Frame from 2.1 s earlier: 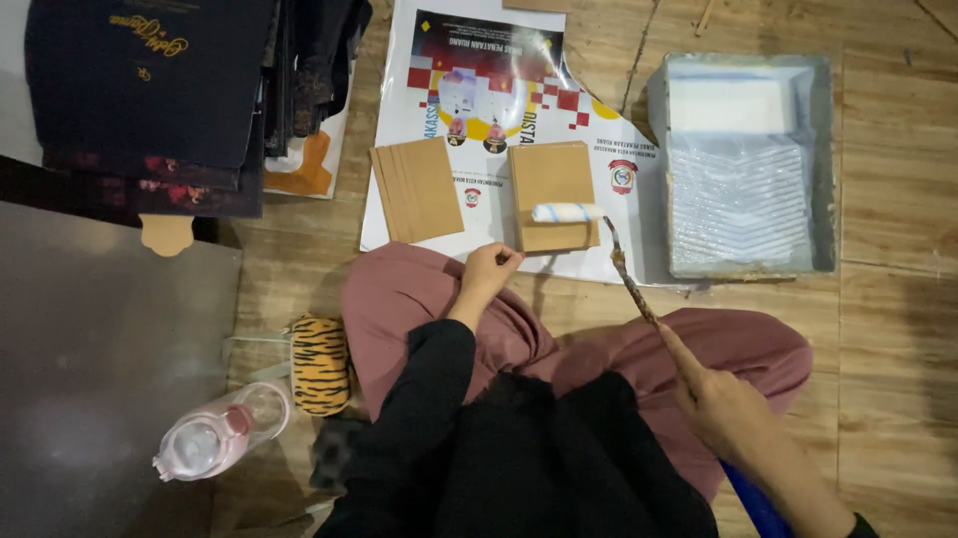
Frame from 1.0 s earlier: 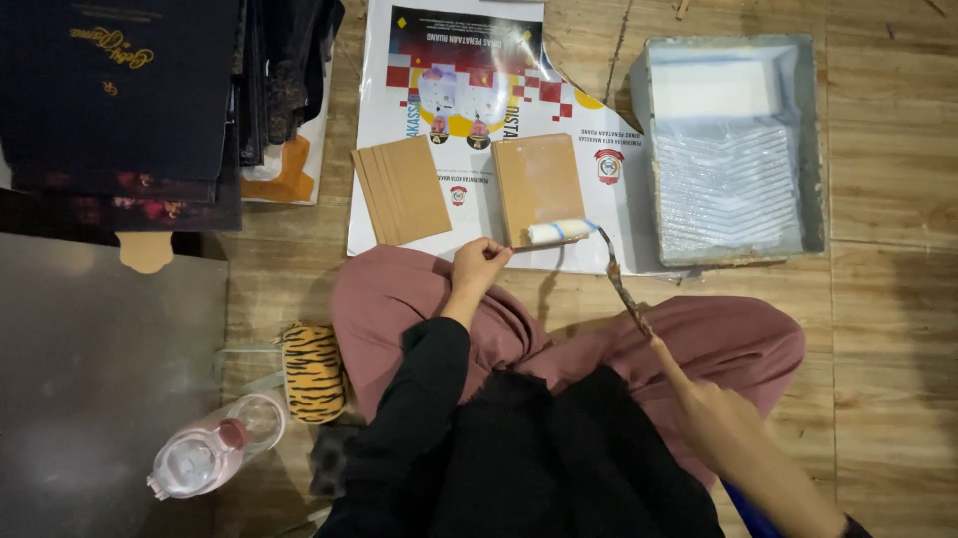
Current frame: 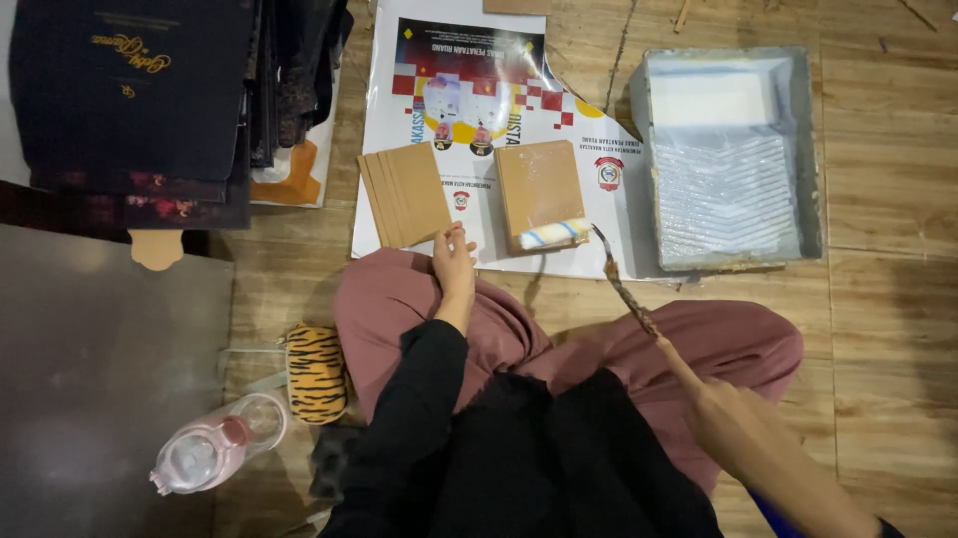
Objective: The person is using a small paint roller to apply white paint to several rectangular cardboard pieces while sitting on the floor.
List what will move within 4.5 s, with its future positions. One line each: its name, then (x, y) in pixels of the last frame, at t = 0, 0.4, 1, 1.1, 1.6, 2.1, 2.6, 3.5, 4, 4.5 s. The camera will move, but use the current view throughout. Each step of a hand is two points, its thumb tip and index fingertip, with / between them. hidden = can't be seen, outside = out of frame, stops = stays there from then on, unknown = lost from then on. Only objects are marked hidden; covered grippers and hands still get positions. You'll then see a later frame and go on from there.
small paint roller with blue handle: (642, 318) (585, 234) (624, 327) (629, 333) (638, 299) (621, 237) (654, 334) (649, 315) (653, 343) (588, 247)
left hand: (459, 234)/(462, 225) (448, 229)/(455, 226) (444, 229)/(454, 220) stops
right hand: (698, 409)/(671, 337) (615, 296)/(595, 248) (677, 408)/(650, 343) (690, 420)/(659, 353) (681, 373)/(667, 315) (654, 296)/(635, 250) (705, 420)/(681, 356) (700, 406)/(673, 332) (700, 427)/(679, 363) (627, 310)/(603, 260)

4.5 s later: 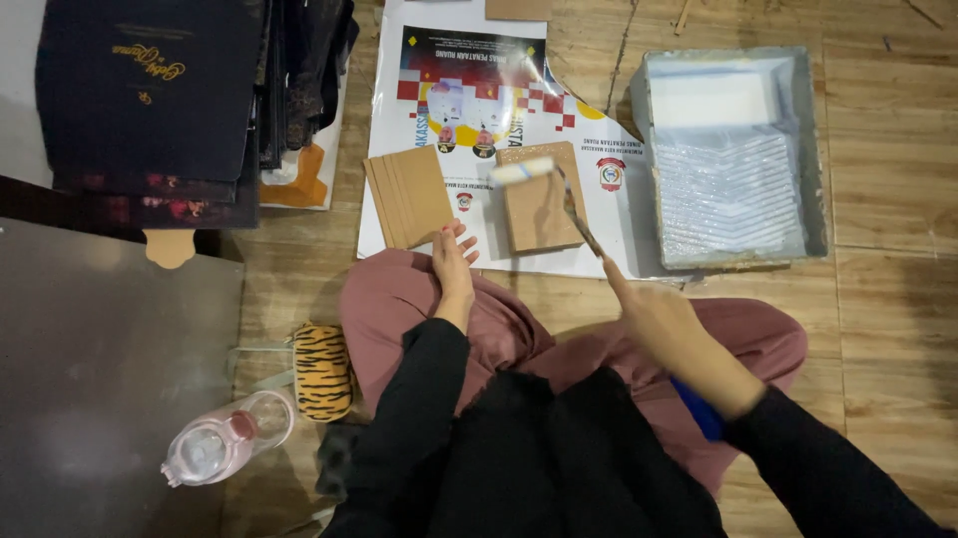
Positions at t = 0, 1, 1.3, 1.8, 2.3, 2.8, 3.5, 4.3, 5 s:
small paint roller with blue handle: (594, 247) (764, 252) stops
rectangular brown cardboard piece: (540, 196) (540, 196) (540, 196) (540, 197) (540, 193) (538, 194) (496, 122) (436, 60) (436, 60)
left hand: (445, 231)/(457, 222) (482, 236)/(490, 226) (484, 238)/(490, 224) (502, 245)/(501, 232) (498, 245)/(499, 231) (493, 248)/(492, 235) (457, 178)/(455, 168) (478, 193)/(467, 170) (511, 249)/(499, 222)
right hand: (634, 309)/(610, 259) (765, 296)/(781, 266) (705, 266)/(706, 236) (593, 249)/(590, 233) (589, 247)/(585, 233) (596, 242)/(586, 236) (597, 237)/(581, 233) (598, 233)/(585, 227) (601, 248)/(599, 233)

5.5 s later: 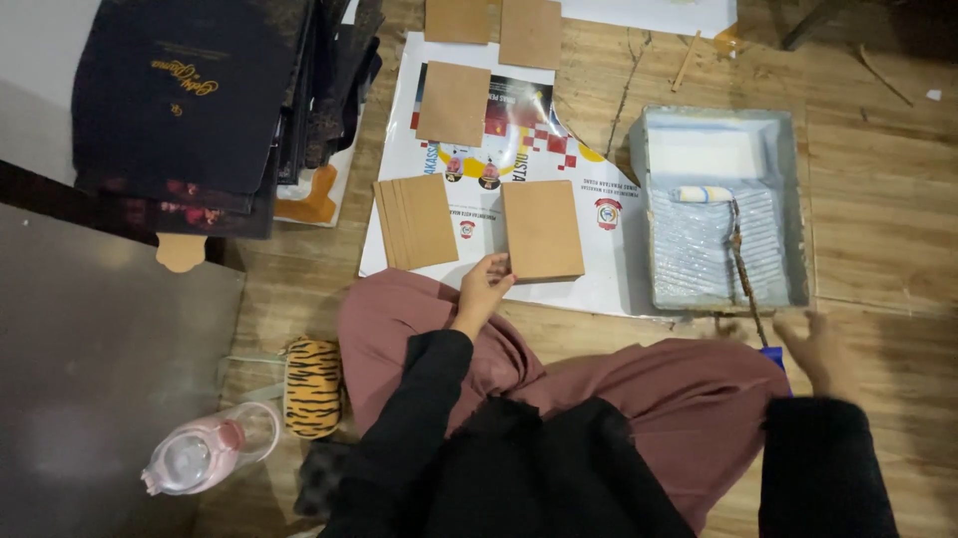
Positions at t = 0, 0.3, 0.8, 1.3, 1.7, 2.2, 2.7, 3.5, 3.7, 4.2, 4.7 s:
small paint roller with blue handle: (750, 294) (750, 294) (764, 284) (738, 271) (628, 310) (596, 288) (603, 309) (617, 294) (631, 344) (630, 348) (596, 311)
left hand: (511, 281)/(506, 257) (511, 281)/(505, 259) (514, 280)/(506, 261) (514, 280)/(508, 262) (514, 279)/(507, 262) (517, 279)/(514, 276) (516, 280)/(513, 276) (518, 279)/(516, 275) (515, 279)/(514, 278) (511, 276)/(512, 273) (457, 252)/(473, 247)
right hand: (777, 322)/(807, 314) (761, 331)/(787, 322) (777, 322)/(775, 318) (757, 321)/(737, 304) (675, 402)/(660, 338) (618, 346)/(603, 306) (637, 380)/(616, 329) (640, 354)/(617, 308) (675, 429)/(651, 372) (678, 438)/(653, 377) (628, 379)/(609, 332)

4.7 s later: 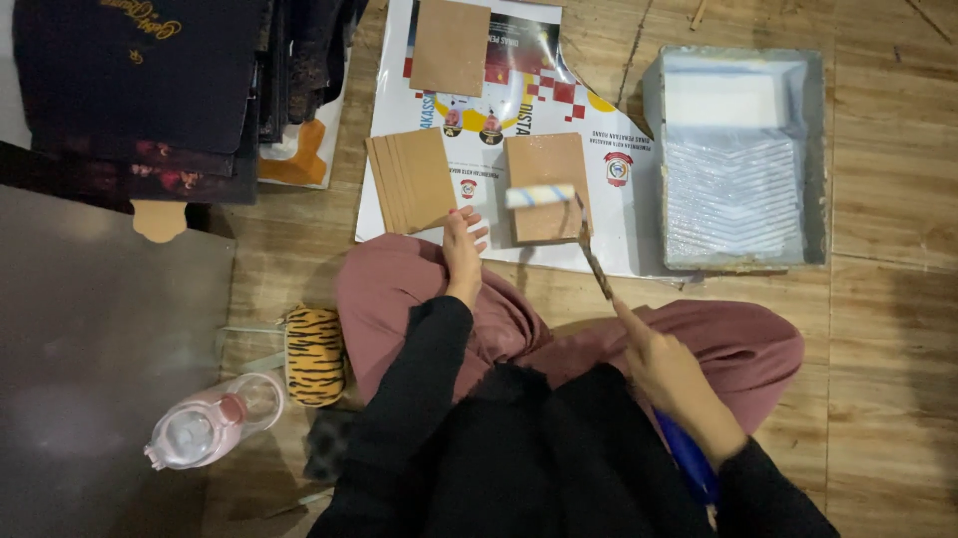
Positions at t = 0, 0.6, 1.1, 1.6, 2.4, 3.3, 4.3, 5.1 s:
small paint roller with blue handle: (605, 284) (589, 277) (568, 220) (582, 293) (590, 306) (596, 239) (588, 235) (774, 262)
left hand: (452, 214)/(469, 208) (449, 213)/(470, 207) (444, 211)/(468, 203) (445, 213)/(471, 201) (436, 217)/(461, 201) (432, 215)/(461, 203) (434, 219)/(467, 210) (471, 218)/(503, 222)
right hand: (634, 352)/(615, 303) (619, 348)/(605, 300) (597, 287)/(588, 241) (621, 377)/(615, 321) (644, 390)/(628, 335) (630, 294)/(609, 251) (610, 286)/(591, 242) (789, 297)/(781, 267)

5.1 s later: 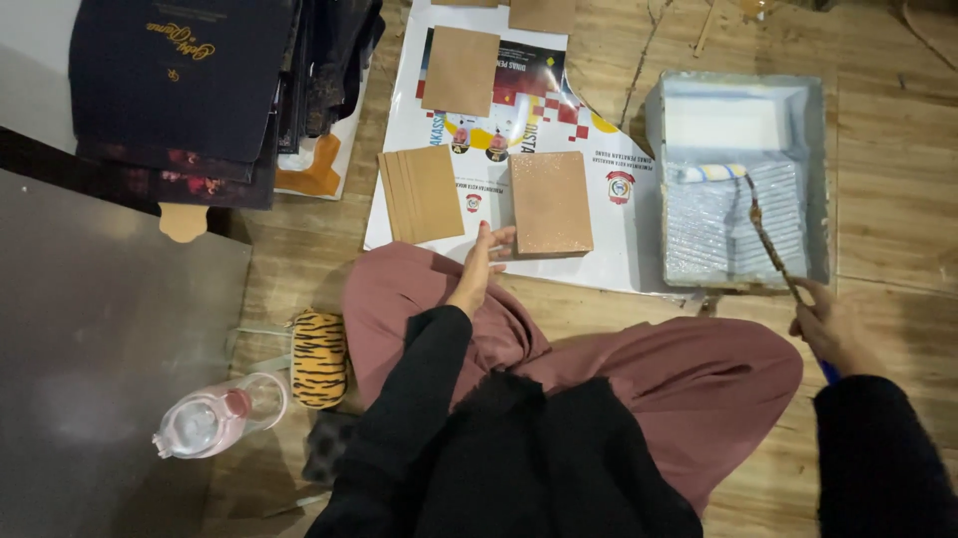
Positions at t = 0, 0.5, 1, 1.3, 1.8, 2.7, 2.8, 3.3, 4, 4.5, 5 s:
small paint roller with blue handle: (783, 272) (754, 262) stops
rectangular brown cardboard piece: (551, 202) (551, 202) (551, 199) (550, 197) (549, 196) (548, 197) (548, 197) (544, 201) (559, 132) (538, 77) (538, 77)
left hand: (483, 226)/(514, 232) (487, 224)/(507, 227) (497, 227)/(512, 231) (506, 231)/(509, 234) (517, 244)/(511, 230) (516, 244)/(507, 232) (514, 244)/(508, 230) (499, 245)/(499, 231) (484, 228)/(489, 222) (484, 229)/(493, 225) (500, 238)/(497, 239)
right hand: (802, 308)/(793, 279) (704, 249)/(705, 234) (595, 251)/(594, 236) (595, 251)/(594, 236) (593, 249)/(591, 233) (586, 253)/(588, 235) (585, 254)/(587, 236) (587, 251)/(589, 240) (602, 177)/(603, 167) (620, 150)/(621, 138) (611, 261)/(598, 247)

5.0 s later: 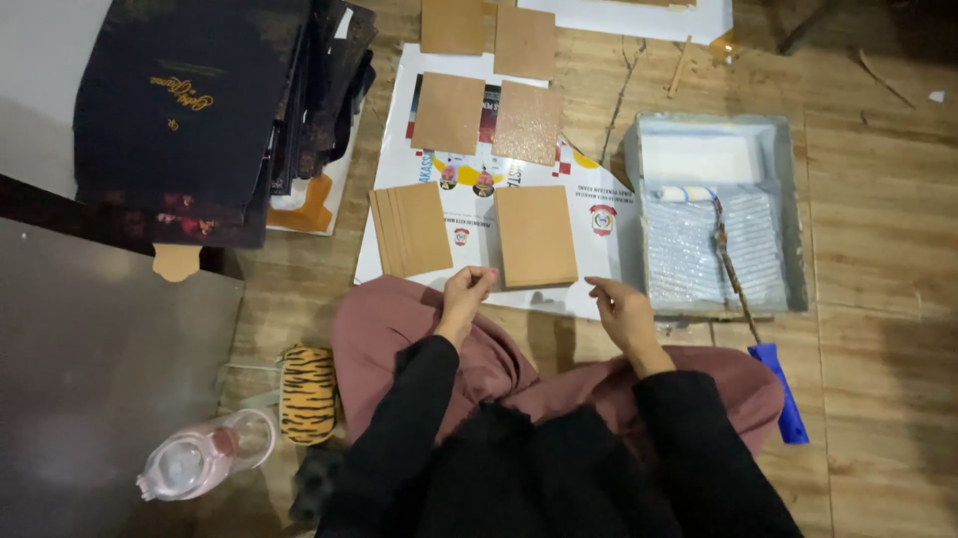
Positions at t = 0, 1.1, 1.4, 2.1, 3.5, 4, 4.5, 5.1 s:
rectangular brown cardboard piece: (448, 114) (448, 114) (448, 114) (448, 114) (448, 114) (448, 114) (448, 114) (475, 109)
rectangular brown cardboard piece: (527, 123) (527, 123) (527, 123) (527, 123) (577, 97) (608, 34) (600, 36) (600, 36)
left hand: (495, 273)/(492, 274) (500, 283)/(500, 281) (488, 266)/(498, 264) (498, 141)/(492, 149) (507, 110)/(504, 126) (443, 120)/(440, 121) (420, 109)/(410, 122) (436, 105)/(434, 123)
right hand: (602, 294)/(589, 281) (747, 335)/(773, 317) (757, 310)/(791, 299) (571, 162)/(571, 162) (625, 126)/(626, 123) (690, 70)/(678, 60) (497, 149)/(492, 144) (510, 137)/(513, 136)

